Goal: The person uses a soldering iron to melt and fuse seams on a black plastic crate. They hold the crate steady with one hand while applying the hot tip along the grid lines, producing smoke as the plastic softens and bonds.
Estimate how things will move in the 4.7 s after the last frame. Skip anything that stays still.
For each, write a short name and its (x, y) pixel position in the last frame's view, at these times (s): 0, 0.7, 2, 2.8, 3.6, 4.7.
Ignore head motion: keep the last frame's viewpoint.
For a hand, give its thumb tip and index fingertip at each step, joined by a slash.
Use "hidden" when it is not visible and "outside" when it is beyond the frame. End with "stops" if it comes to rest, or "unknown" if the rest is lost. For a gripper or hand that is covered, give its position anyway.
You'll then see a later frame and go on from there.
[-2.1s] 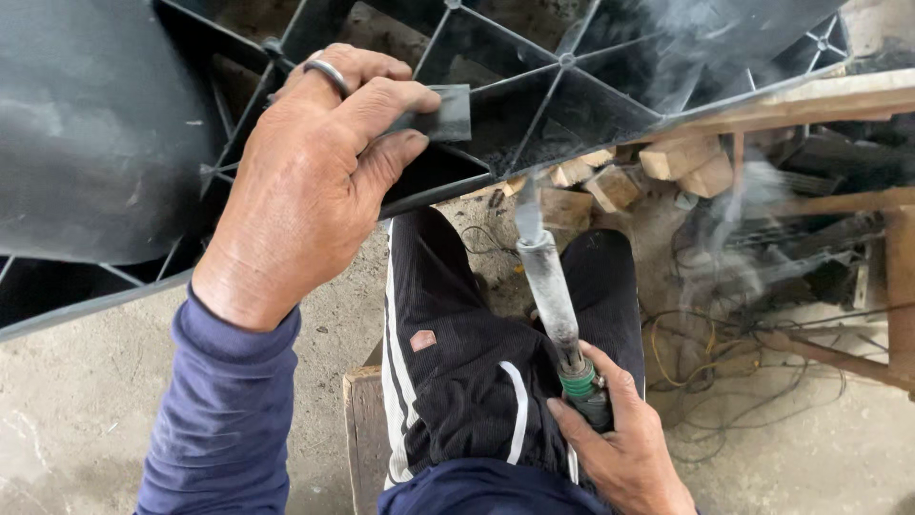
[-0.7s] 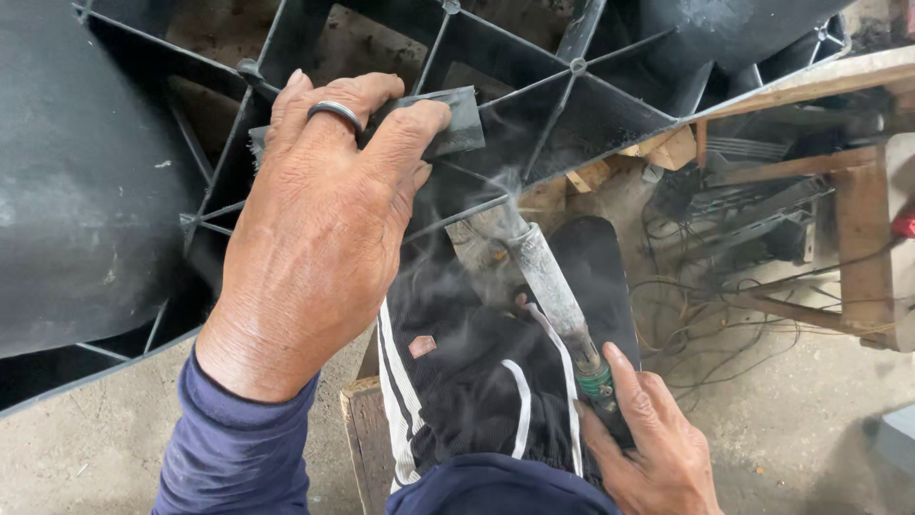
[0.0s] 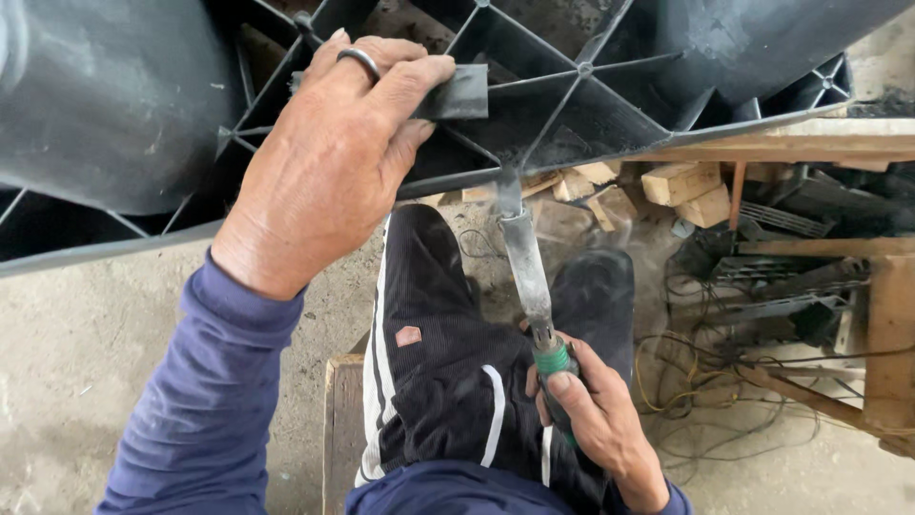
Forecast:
soldering iron with green handle: (533, 293) (593, 284) (567, 302) (599, 291) (565, 301) (588, 303)
flat dark plastic strip: (443, 92) (609, 145) (578, 141) hidden (537, 106) (555, 196)
black plastic grid crate: (472, 86) (472, 86) (472, 86) (512, 78) (418, 92) (441, 107)
left hand: (420, 128)/(433, 66) (586, 145)/(569, 130) (581, 99)/(626, 130) (635, 59)/(634, 8) (518, 126)/(524, 81) (493, 207)/(495, 195)
right hand: (552, 372)/(536, 336) (587, 361)/(579, 333) (547, 369)/(542, 352) (602, 373)/(570, 356) (582, 384)/(567, 360) (607, 381)/(586, 357)

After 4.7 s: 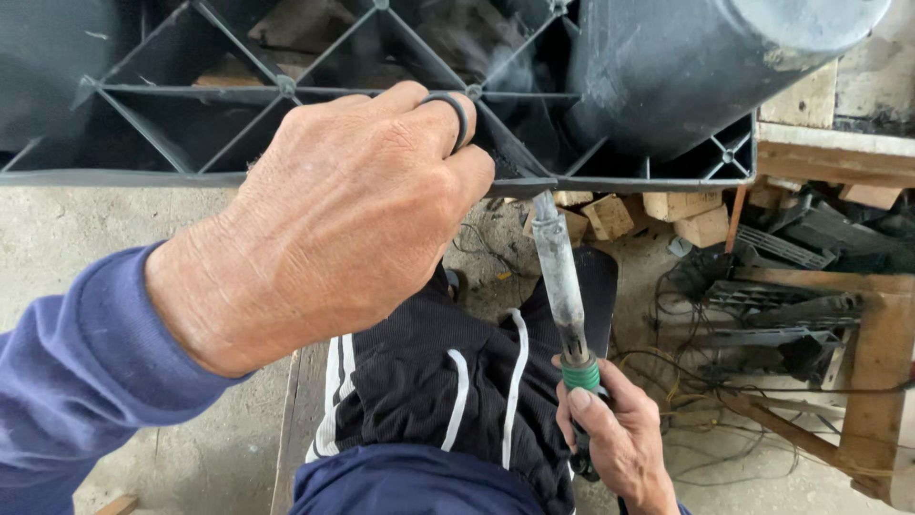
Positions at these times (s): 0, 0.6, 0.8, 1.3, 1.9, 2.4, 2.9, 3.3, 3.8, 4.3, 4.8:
soldering iron with green handle: (568, 309) (602, 332) (601, 331) (601, 333) (579, 326) (542, 319) (543, 316) (550, 316) (551, 319) (558, 318) (561, 319)
left hand: (443, 191)/(448, 179) (456, 191)/(458, 177) (447, 186)/(446, 180) (459, 187)/(451, 178) (448, 185)/(442, 182) (473, 204)/(477, 179) (464, 195)/(471, 177) (463, 197)/(473, 177) (457, 192)/(471, 178) stops
right hand: (576, 392)/(561, 364) (595, 426)/(572, 384) (591, 425)/(568, 383) (591, 425)/(565, 385) (573, 420)/(550, 385) (547, 412)/(529, 383) (551, 406)/(534, 375) (556, 409)/(540, 376) (557, 411)/(541, 378) (562, 413)/(546, 377) (565, 415)/(549, 376)

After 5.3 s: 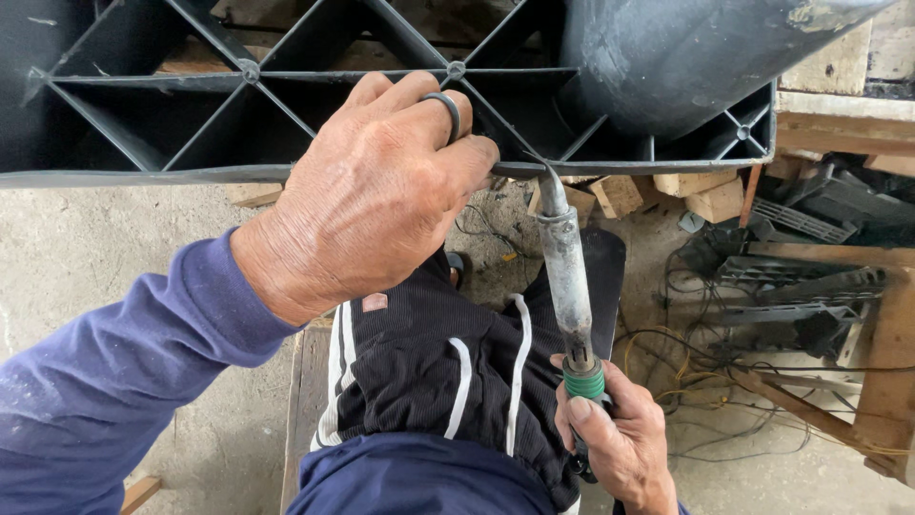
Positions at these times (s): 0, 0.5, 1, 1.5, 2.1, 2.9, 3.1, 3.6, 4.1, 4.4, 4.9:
left hand: (462, 175)/(478, 158) (467, 172)/(473, 160) (459, 174)/(476, 152) (462, 175)/(478, 153) (460, 177)/(469, 162) (457, 176)/(468, 163) (457, 178)/(465, 167) (457, 176)/(465, 166) (456, 176)/(464, 166) stops

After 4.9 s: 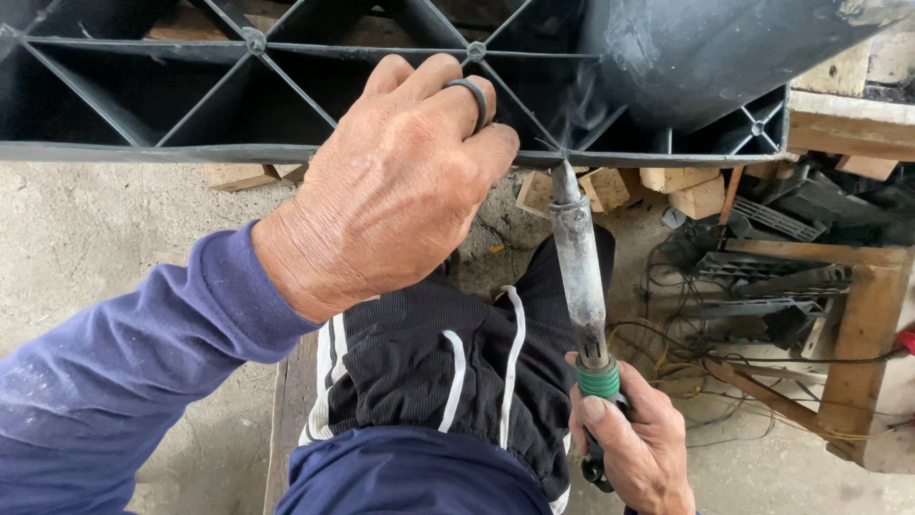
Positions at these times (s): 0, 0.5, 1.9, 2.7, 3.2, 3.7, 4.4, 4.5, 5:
soldering iron with green handle: (583, 298) (625, 310) (616, 324) (627, 322) (565, 283) (562, 276) (545, 256) stops
left hand: (475, 161)/(478, 155) (473, 167)/(476, 160) (489, 167)/(483, 159) (493, 132)/(480, 125) (490, 115)/(471, 92) (491, 72)/(480, 61) (481, 97)/(478, 80) (480, 98)/(479, 80) (479, 108)/(480, 83)
right hand: (590, 397)/(576, 359) (612, 409)/(592, 362) (587, 417)/(575, 366) (559, 403)/(580, 360) (552, 362)/(547, 325) (542, 355)/(539, 325) (534, 334)/(538, 305) stops

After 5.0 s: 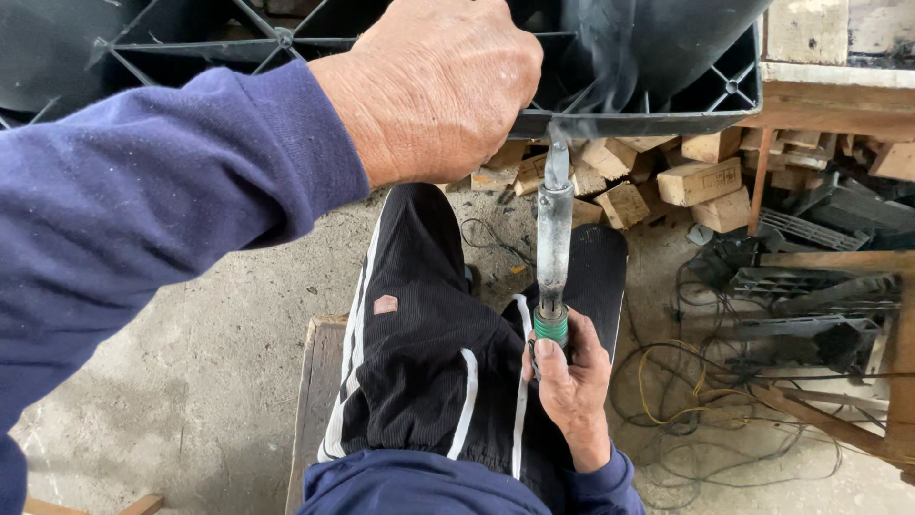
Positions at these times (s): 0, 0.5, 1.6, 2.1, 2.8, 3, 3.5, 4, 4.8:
soldering iron with green handle: (553, 266) (549, 238) (522, 251) (524, 259) (544, 274) (553, 278) (563, 273) (531, 263) (524, 253)
left hand: (477, 121)/(476, 98) (502, 124)/(491, 112) (466, 148)/(439, 136) (471, 144)/(441, 132) (465, 140)/(443, 139) (459, 139)/(440, 136) (462, 145)/(438, 134) (446, 139)/(438, 127) (459, 143)/(436, 140)
right hand: (544, 338)/(547, 311) (524, 293)/(541, 276) (504, 305)/(523, 283) (517, 328)/(530, 308) (542, 350)/(544, 329) (555, 355)/(554, 337) (570, 359)/(571, 344) (523, 334)/(532, 332) (513, 312)/(519, 300)

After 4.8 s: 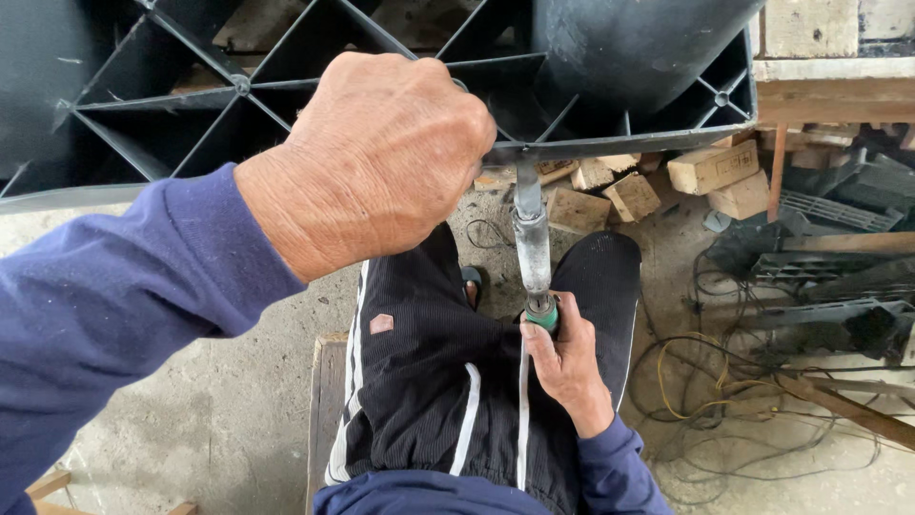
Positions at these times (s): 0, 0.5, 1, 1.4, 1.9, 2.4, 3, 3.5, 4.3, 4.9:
left hand: (456, 162)/(433, 161) (443, 157)/(435, 157) (445, 156)/(433, 154) (441, 157)/(433, 153) (437, 161)/(433, 161) (438, 164)/(434, 160) (449, 154)/(439, 151) stops
right hand: (526, 322)/(532, 309) (524, 321)/(533, 303) (520, 317)/(529, 301) (524, 320)/(529, 310) (539, 333)/(533, 328) (528, 325)/(530, 322) (520, 322)/(527, 318) (520, 319)/(528, 320) (524, 321)/(527, 320) (534, 334)/(532, 331)

